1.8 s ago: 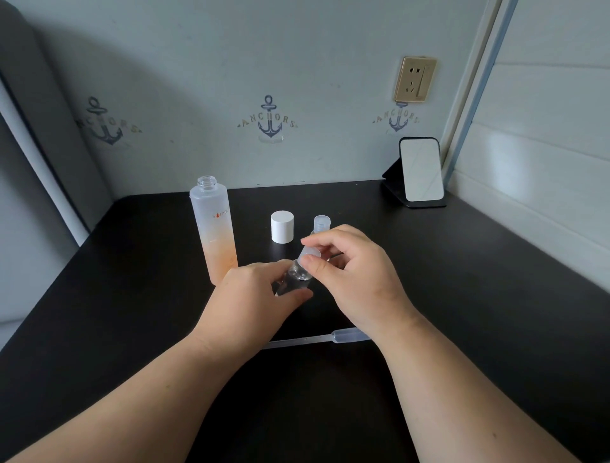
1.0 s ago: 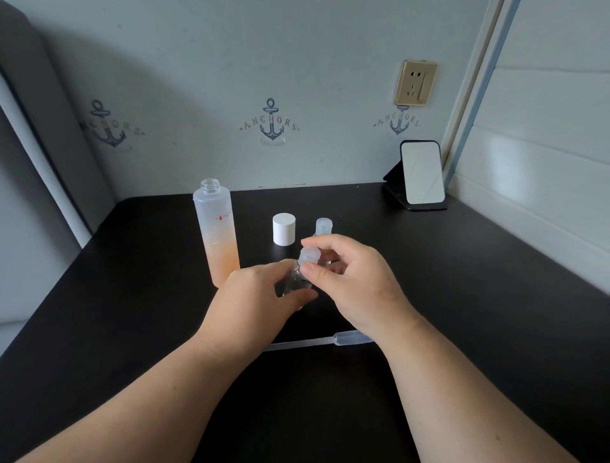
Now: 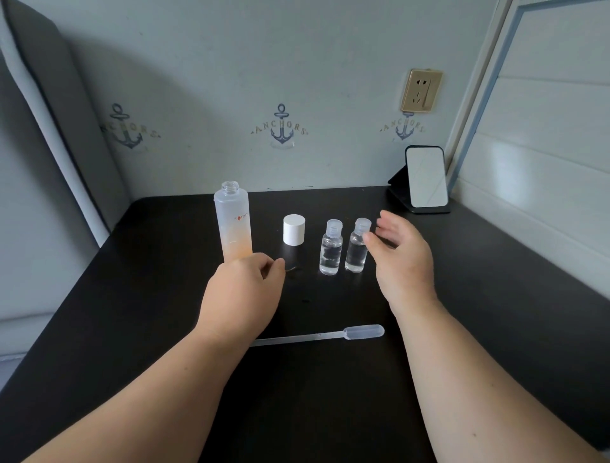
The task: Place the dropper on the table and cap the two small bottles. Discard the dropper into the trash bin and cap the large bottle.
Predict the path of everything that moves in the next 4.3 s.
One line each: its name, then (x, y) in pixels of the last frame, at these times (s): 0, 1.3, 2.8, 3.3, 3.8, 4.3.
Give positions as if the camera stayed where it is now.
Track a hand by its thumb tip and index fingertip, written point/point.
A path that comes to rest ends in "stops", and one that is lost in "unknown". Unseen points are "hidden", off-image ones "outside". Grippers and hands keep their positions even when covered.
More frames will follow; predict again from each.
clear plastic dropper: (321, 336) (334, 284) outside hidden hidden hidden
left hand: (278, 256)/(277, 276) (260, 306)/(271, 330) (543, 281)/(562, 301) unknown
right hand: (367, 234)/(376, 212) (368, 317)/(352, 322) outside unknown

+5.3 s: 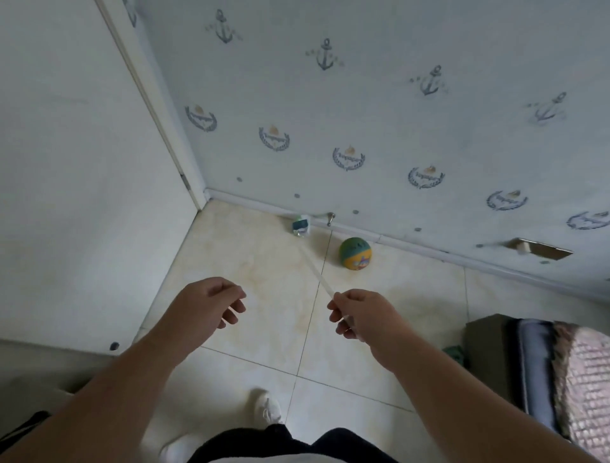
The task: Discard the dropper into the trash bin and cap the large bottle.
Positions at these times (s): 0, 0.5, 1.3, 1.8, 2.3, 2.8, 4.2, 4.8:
clear plastic dropper: (326, 286) (213, 205) outside outside outside outside hidden hidden
left hand: (234, 292)/(243, 302) (127, 268)/(140, 261) outside outside outside outside outside outside
right hand: (336, 297)/(331, 311) (231, 214)/(226, 223) outside outside outside outside outside outside

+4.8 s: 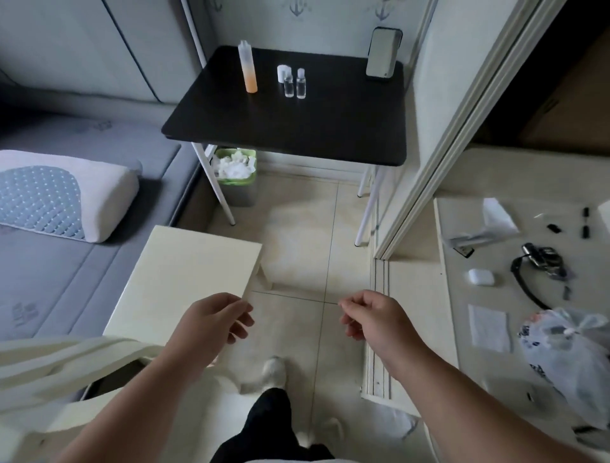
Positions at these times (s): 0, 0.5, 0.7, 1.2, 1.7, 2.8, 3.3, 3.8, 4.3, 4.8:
white cylindrical cap: (283, 73) (283, 73) (283, 73) (283, 73) (283, 73) (282, 70) (282, 81) (266, 45) (265, 44) (266, 40)
left hand: (242, 307)/(251, 317) (260, 208)/(268, 212) (255, 178)/(264, 178) (261, 123)/(270, 122) (255, 89)/(262, 90) (248, 66)/(247, 55) (255, 65)/(253, 62) (255, 53)/(253, 53) (259, 59)/(256, 58) (261, 55)/(258, 55)
right hand: (344, 304)/(341, 310) (363, 244)/(358, 247) (347, 207)/(343, 206) (343, 125)/(339, 128) (323, 85)/(319, 86) (279, 53)/(281, 52) (282, 68)/(281, 65) (268, 26)/(264, 23) (263, 28)/(259, 20) (257, 17)/(257, 20)

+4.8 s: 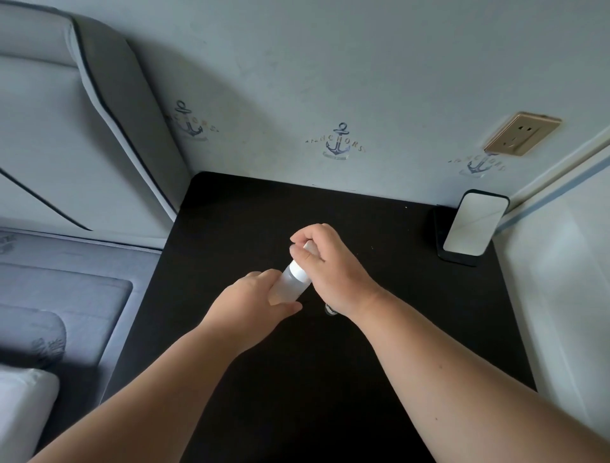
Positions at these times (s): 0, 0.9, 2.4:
right hand: (294, 247)/(291, 241) (289, 252)/(288, 233) (308, 265)/(302, 229)

